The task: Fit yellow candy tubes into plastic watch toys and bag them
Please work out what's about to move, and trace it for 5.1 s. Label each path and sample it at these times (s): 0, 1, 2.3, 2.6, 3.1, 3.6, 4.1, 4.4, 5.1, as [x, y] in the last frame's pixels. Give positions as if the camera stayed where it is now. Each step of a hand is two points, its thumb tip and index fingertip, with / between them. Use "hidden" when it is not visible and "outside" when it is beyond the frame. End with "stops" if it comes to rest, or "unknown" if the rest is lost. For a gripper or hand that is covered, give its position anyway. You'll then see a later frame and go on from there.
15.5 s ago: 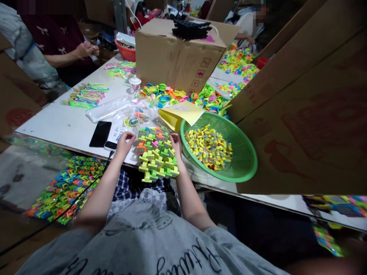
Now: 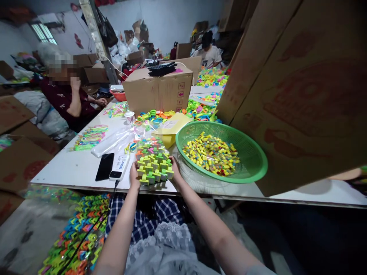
tray of colorful candy-tube toys: [154, 163] [153, 166] [164, 192] [173, 196] [169, 175] [166, 174] stops
clear plastic bag: [152, 153] [150, 156] [156, 177] [163, 182] [163, 168] [163, 165] stops
left hand: [141, 167]/[141, 164] [141, 175]/[139, 174] [146, 204]/[153, 199] [154, 209]/[157, 209] [155, 186]/[152, 180] [147, 176]/[146, 178] [148, 175]/[146, 181] [147, 193]/[145, 181] [162, 202]/[159, 190]

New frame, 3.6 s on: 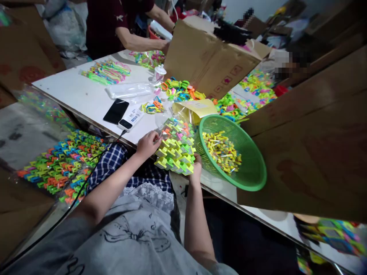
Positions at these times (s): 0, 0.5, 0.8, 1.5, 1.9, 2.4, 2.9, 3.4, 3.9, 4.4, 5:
tray of colorful candy-tube toys: [176, 147] [177, 147] [175, 148] [174, 146] [176, 145] [176, 142] [176, 142] [178, 140] [175, 138] [199, 139] [210, 177]
clear plastic bag: [178, 137] [179, 139] [178, 140] [177, 138] [178, 138] [178, 136] [178, 136] [180, 134] [175, 141] [197, 144] [210, 179]
left hand: [160, 139]/[158, 140] [165, 139]/[161, 143] [152, 153]/[153, 143] [156, 166]/[159, 156] [157, 162]/[157, 152] [158, 157]/[157, 153] [155, 148]/[156, 144] [157, 143]/[156, 145] [157, 119]/[153, 130] [169, 103]/[159, 121] [171, 131]/[140, 170]
right hand: [186, 157]/[190, 155] [190, 155]/[190, 156] [194, 156]/[192, 157] [196, 154]/[194, 154] [195, 156]/[196, 154] [196, 154]/[195, 154] [182, 158]/[183, 158] [188, 154]/[184, 154] [201, 151]/[201, 163] [237, 148]/[233, 164] [253, 173]/[248, 193]

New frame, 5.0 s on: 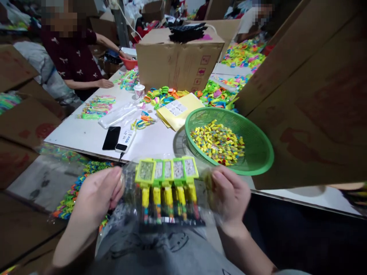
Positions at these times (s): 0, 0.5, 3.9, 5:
tray of colorful candy-tube toys: [168, 189] [146, 183] [154, 145] [153, 139]
clear plastic bag: [168, 191] [146, 184] [153, 147] [153, 141]
left hand: [122, 166]/[110, 200] [116, 164]/[112, 186] [130, 136]/[137, 134] [155, 149]/[152, 140]
right hand: [212, 172]/[215, 191] [181, 176]/[186, 190] unknown

